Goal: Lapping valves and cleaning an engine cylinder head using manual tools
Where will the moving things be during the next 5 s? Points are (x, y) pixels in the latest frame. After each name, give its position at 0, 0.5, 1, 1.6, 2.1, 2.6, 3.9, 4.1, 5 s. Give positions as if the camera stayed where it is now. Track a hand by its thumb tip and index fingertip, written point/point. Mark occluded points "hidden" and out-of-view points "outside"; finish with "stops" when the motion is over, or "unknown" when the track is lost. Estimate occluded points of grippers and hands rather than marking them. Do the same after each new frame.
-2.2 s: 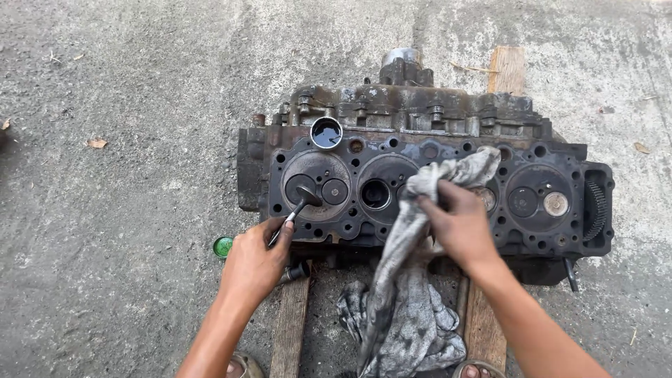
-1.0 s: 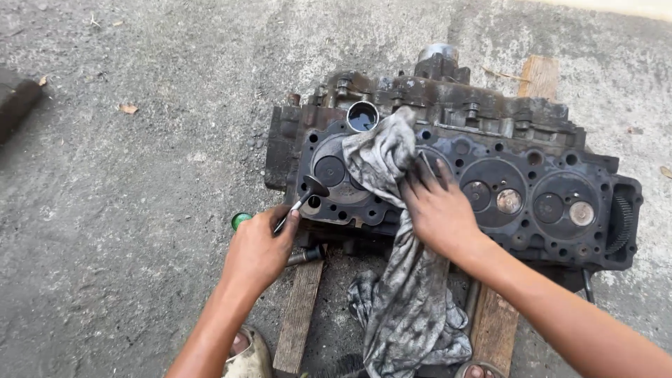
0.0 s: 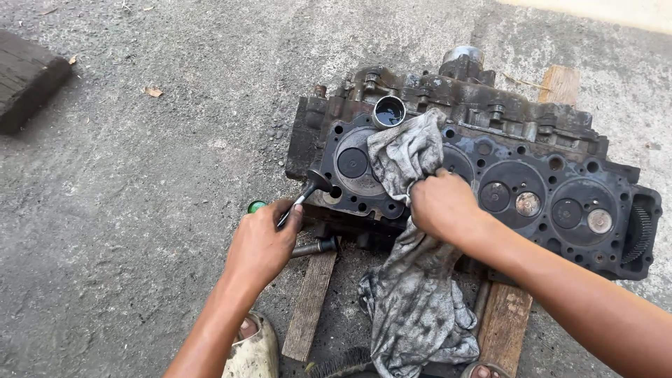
engine valve: (301, 197) (307, 195) (317, 191) (314, 196) (305, 194) (330, 184) (331, 182) (335, 183) (321, 186)
stained grey rag: (412, 257) (427, 243) (510, 273) (441, 250) (437, 253) (446, 256) (433, 243) (441, 247) (427, 255)
left hand: (297, 212)/(300, 213) (301, 210)/(303, 211) (310, 209)/(306, 210) (308, 212)/(306, 212) (303, 208)/(301, 209) (323, 201)/(323, 201) (326, 196)/(326, 199) (327, 198)/(327, 200) (318, 199)/(317, 200)
right hand: (419, 204)/(429, 205) (466, 186)/(444, 181) (585, 214)/(571, 204) (486, 223)/(474, 219) (464, 220)/(451, 218) (458, 224)/(447, 224) (430, 238)/(429, 240) (433, 232)/(434, 235) (407, 235)/(413, 236)

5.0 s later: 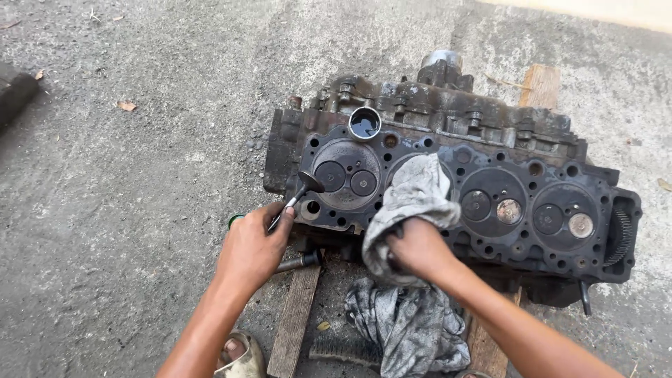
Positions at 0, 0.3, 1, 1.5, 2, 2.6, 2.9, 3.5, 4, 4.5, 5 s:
engine valve: (295, 198) (322, 197) (345, 182) (305, 188) (330, 150) (335, 80) (317, 179) (345, 117) (355, 103) (349, 65) (352, 73)
stained grey rag: (404, 268) (415, 273) (453, 299) (510, 306) stops
left hand: (291, 213)/(293, 213) (321, 213)/(317, 213) (337, 200)/(332, 204) (280, 213)/(303, 211) (310, 178)/(334, 172) (313, 98)/(328, 93) (312, 179)/(312, 165) (335, 131)/(352, 109) (337, 107)/(355, 84) (335, 67)/(357, 42) (344, 66)/(359, 47)
right hand: (390, 240)/(397, 240) (420, 238)/(407, 208) (525, 322)/(520, 307) (576, 312)/(568, 294) (612, 350)/(592, 329) (438, 107)/(442, 84) (381, 160)/(387, 164) (394, 166)/(395, 167) (386, 160)/(389, 156) (410, 156)/(415, 153) (403, 152)/(416, 167)

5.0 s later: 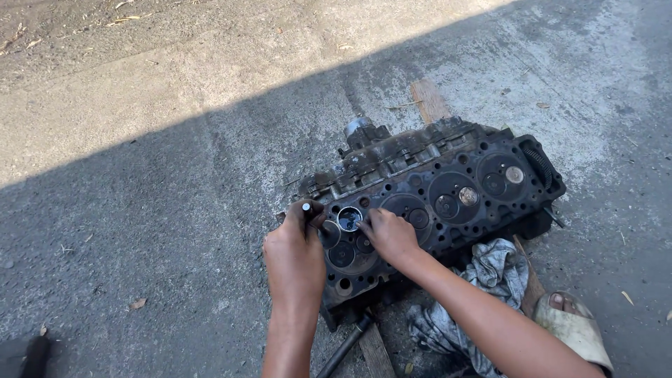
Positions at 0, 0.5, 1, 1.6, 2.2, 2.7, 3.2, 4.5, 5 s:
engine valve: (319, 224) (324, 225) (327, 224) (330, 225) (329, 226) (329, 226) (329, 228) (320, 243) (313, 234)
thin applicator stick: (358, 224) (364, 225) (356, 247) (356, 252) (362, 249) (362, 253) (362, 255) hidden (359, 216)
left hand: (313, 223)/(314, 207) (322, 216)/(324, 211) (326, 211)/(324, 209) (327, 210)/(325, 207) (323, 209)/(323, 206) (323, 206)/(321, 206) (322, 207)/(319, 207) (315, 226)/(316, 222) (307, 218)/(311, 214)
right hand: (361, 223)/(375, 227) (373, 226)/(373, 223) (367, 254)/(369, 252) (369, 253)/(370, 253) (374, 252)/(376, 253) (373, 257)/(374, 258) (374, 257)/(375, 258) outside (368, 226)/(372, 223)

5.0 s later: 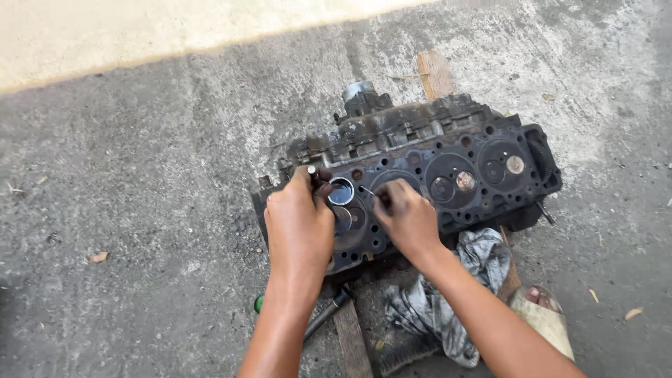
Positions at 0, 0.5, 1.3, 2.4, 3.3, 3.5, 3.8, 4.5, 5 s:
thin applicator stick: (368, 191) (354, 189) (356, 216) (359, 224) (362, 235) (367, 233) (369, 204) (355, 196) (353, 226)
left hand: (325, 187)/(328, 183) (310, 187)/(321, 179) (314, 187)/(325, 177) (318, 185)/(324, 177) (315, 185)/(320, 176) (313, 186)/(319, 177) stops
right hand: (375, 202)/(380, 200) (363, 194)/(365, 194) (366, 217)/(368, 217) (370, 225)/(371, 227) (374, 235)/(374, 234) (375, 235)/(376, 235) (376, 210)/(379, 211) (367, 199)/(370, 198) (365, 229)/(366, 227)

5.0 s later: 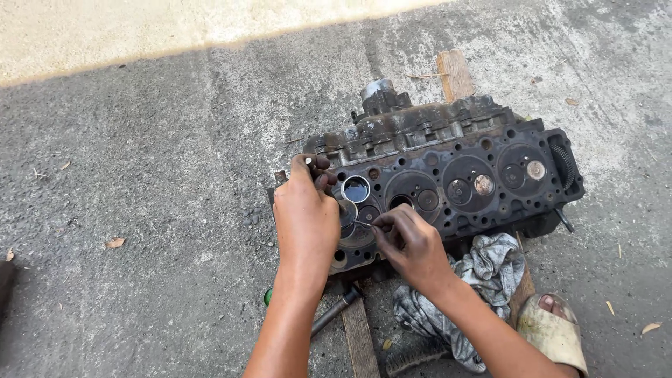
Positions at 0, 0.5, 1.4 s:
thin applicator stick: (363, 223) (367, 224) (369, 189)
right hand: (375, 226)/(376, 224) (380, 225)/(381, 226) (381, 196)/(387, 195)

